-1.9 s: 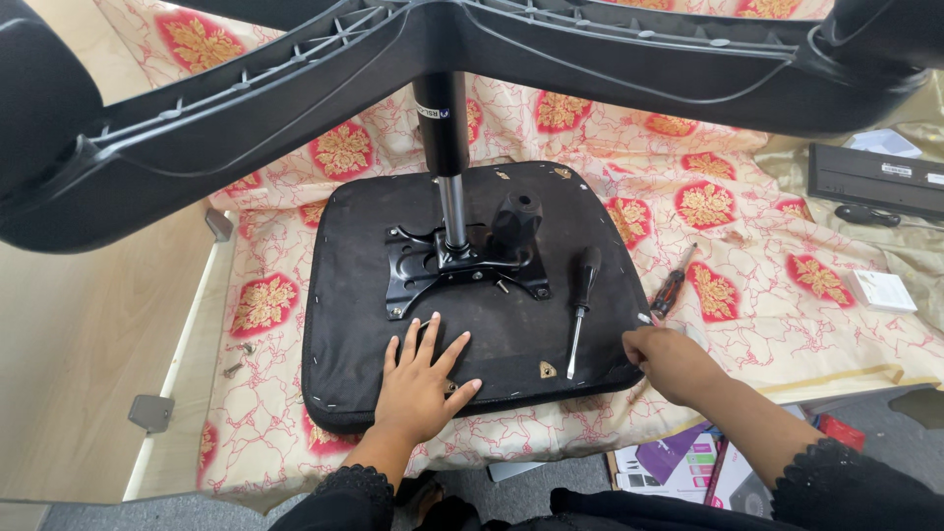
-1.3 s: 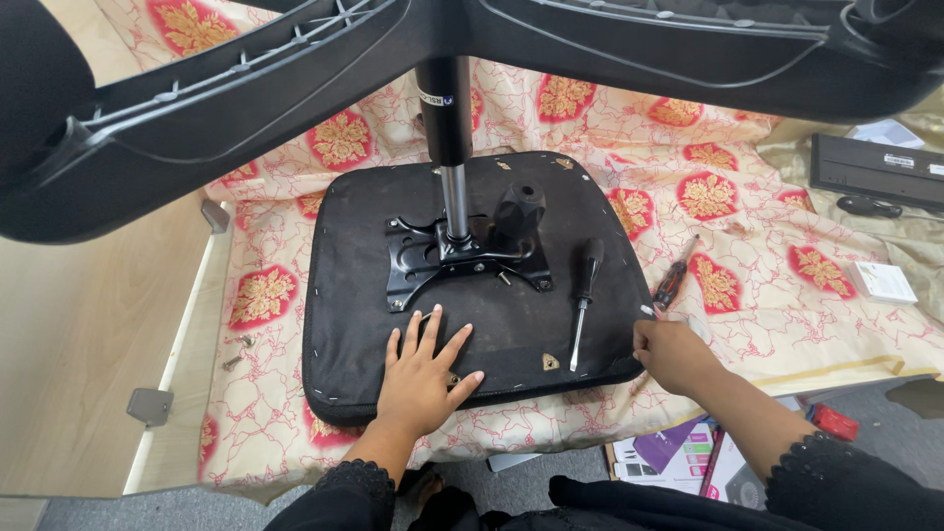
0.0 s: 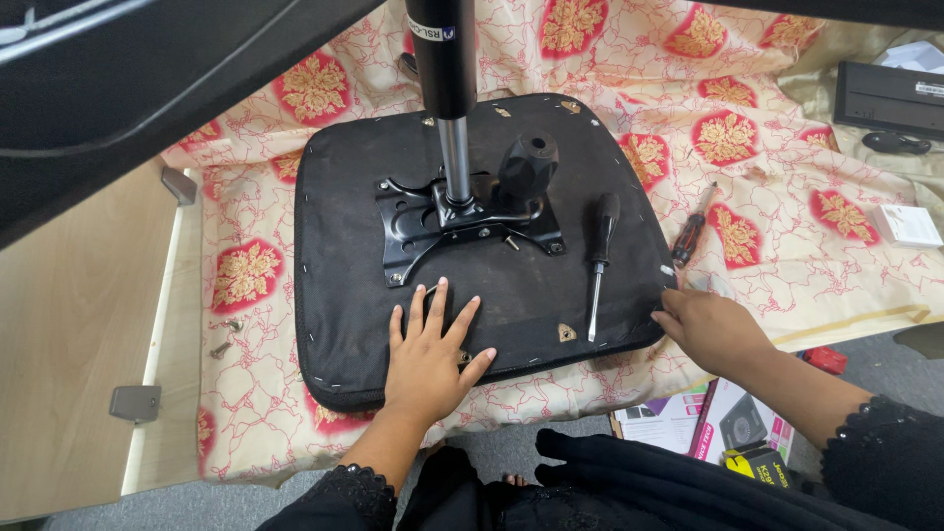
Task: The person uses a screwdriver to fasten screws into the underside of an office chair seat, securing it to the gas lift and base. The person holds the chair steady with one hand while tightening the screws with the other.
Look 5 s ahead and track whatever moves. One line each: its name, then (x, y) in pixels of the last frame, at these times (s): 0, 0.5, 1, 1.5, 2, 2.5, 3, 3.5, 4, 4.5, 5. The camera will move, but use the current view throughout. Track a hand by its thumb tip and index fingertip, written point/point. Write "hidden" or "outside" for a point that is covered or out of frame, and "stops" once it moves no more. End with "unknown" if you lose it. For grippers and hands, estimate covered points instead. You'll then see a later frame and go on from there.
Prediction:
right hand: (656, 317)/(673, 311) (650, 319)/(662, 312) (661, 320)/(658, 318) (648, 319)/(658, 316) (648, 317)/(650, 313) (648, 330)/(639, 316) (639, 325)/(652, 294) (640, 319)/(655, 297) (638, 318)/(649, 314) (633, 313)/(653, 288) (641, 321)/(647, 306)

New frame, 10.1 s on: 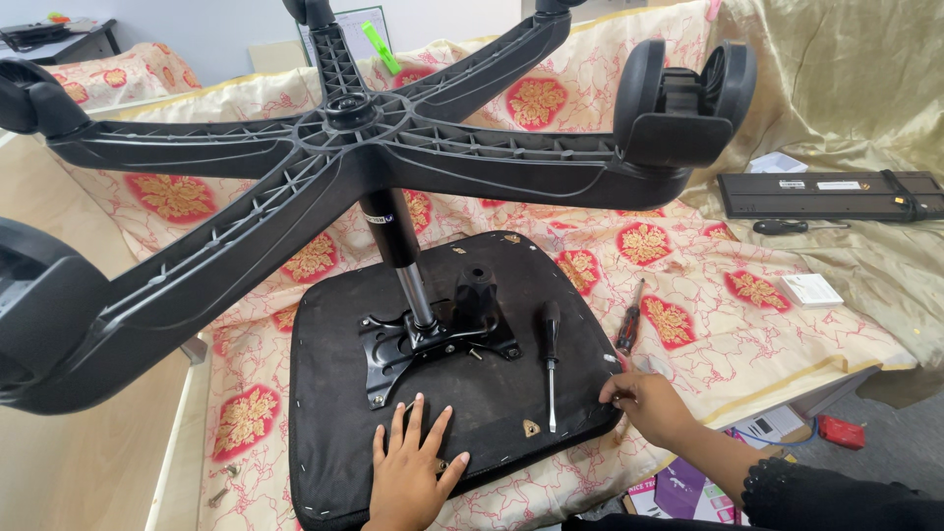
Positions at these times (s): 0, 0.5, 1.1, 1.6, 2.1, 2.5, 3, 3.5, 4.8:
long silver bolt: (617, 395) (614, 394) (615, 392) (616, 392) (617, 395) (619, 397) (617, 394) (589, 382) (501, 386)
right hand: (620, 405)/(607, 399) (606, 402)/(619, 394) (612, 405)/(611, 387) (613, 403)/(611, 382) (615, 403)/(619, 400) (620, 404)/(611, 399) (610, 404)/(620, 395) (595, 389)/(584, 383) (500, 404)/(498, 374)

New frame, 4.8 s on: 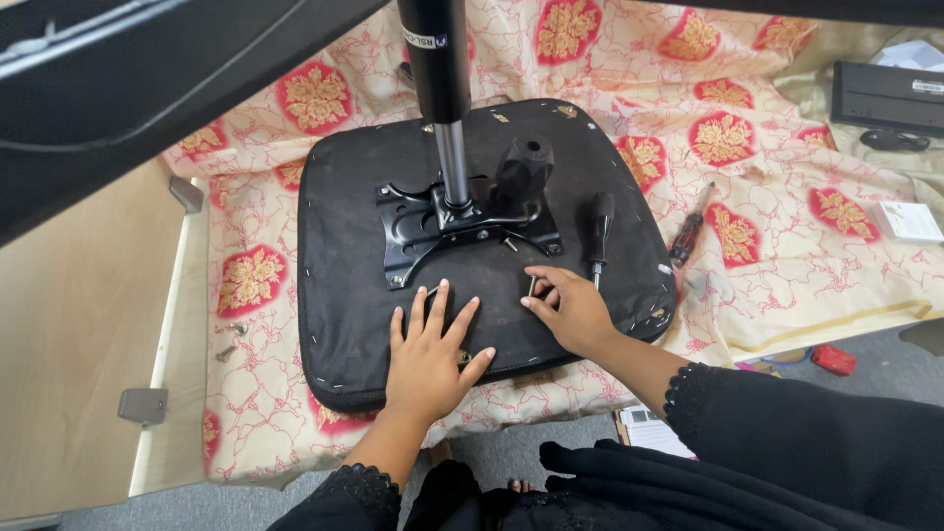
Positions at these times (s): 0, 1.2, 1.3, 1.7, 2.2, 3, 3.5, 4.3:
black-handled screwdriver: (600, 243) (600, 243) (600, 243) (600, 243) (609, 275) (587, 277) (466, 346) (372, 337)
left hand: (490, 352)/(473, 299) (493, 352)/(474, 301) (494, 352)/(474, 301) (492, 348)/(467, 297) (481, 347)/(455, 299) (477, 379)/(444, 324) (433, 347)/(413, 314) (353, 312)/(348, 303)
right hand: (526, 304)/(528, 273) (541, 325)/(532, 317) (543, 330)/(535, 322) (573, 330)/(581, 290) (630, 344)/(604, 313) (586, 328)/(574, 314) (510, 417)/(500, 405) (464, 349)/(465, 354)

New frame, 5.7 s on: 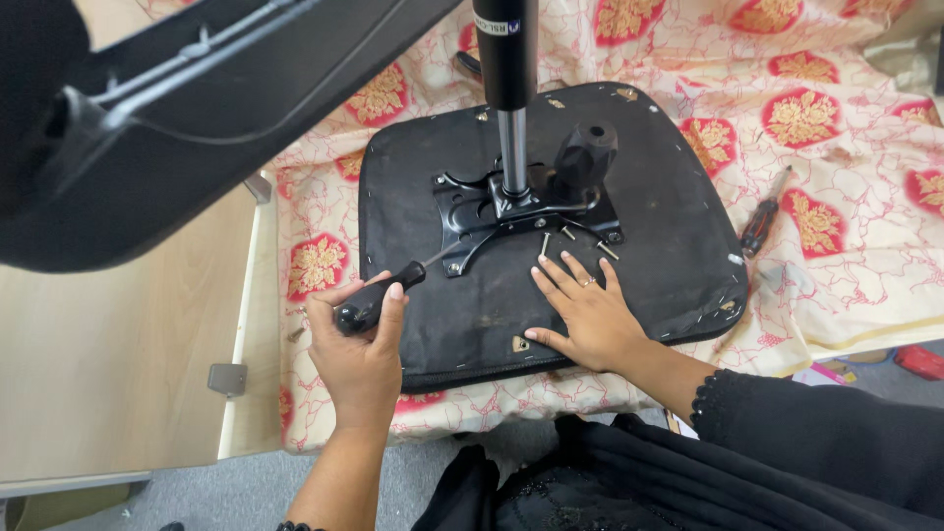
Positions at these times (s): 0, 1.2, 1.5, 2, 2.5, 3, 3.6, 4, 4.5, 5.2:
black-handled screwdriver: (406, 277) (415, 274) (420, 275) (418, 223) (432, 213) (427, 211) (434, 218) (434, 212) (437, 213) (424, 219)
left hand: (396, 289)/(364, 290) (423, 283)/(399, 266) (429, 284)/(408, 266) (414, 231)/(404, 207) (432, 200)/(427, 183) (433, 196)/(421, 182) (432, 213)/(430, 187) (441, 195)/(421, 188) (441, 181)/(430, 196) (407, 208)/(406, 209)
right hand: (530, 335)/(536, 271) (535, 329)/(539, 270) (535, 330)/(539, 271) (538, 329)/(539, 271) (549, 346)/(535, 275) (549, 333)/(536, 278) stops

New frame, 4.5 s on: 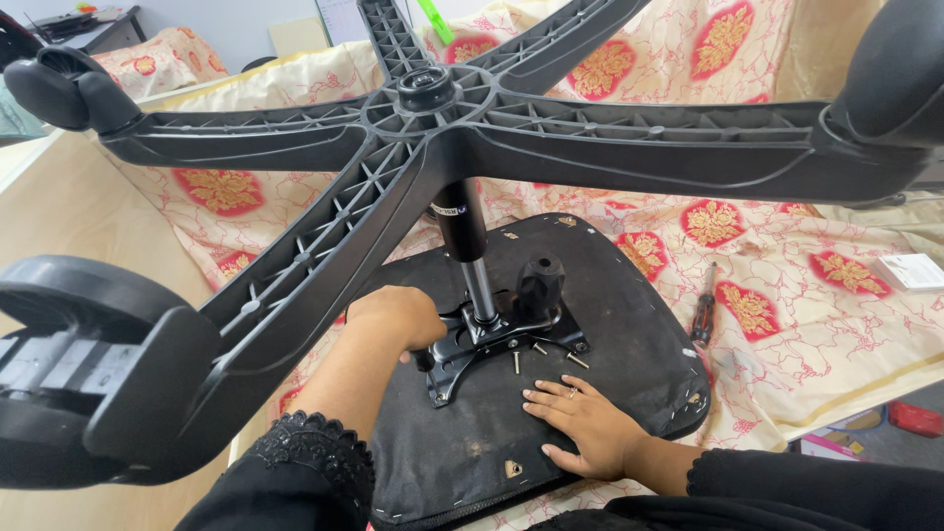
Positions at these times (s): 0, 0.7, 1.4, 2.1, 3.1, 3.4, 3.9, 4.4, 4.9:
black-handled screwdriver: (423, 358) (412, 362) (413, 369) (413, 361) (424, 354) (429, 356) (431, 324) (417, 319) (412, 320)
left hand: (424, 330)/(415, 343) (396, 355)/(395, 355) (411, 353)/(382, 322) (418, 324)/(405, 326) (432, 334)/(417, 317) (435, 322)/(407, 315) (458, 317)/(437, 327) (441, 306)/(420, 314) (444, 297)/(420, 307)

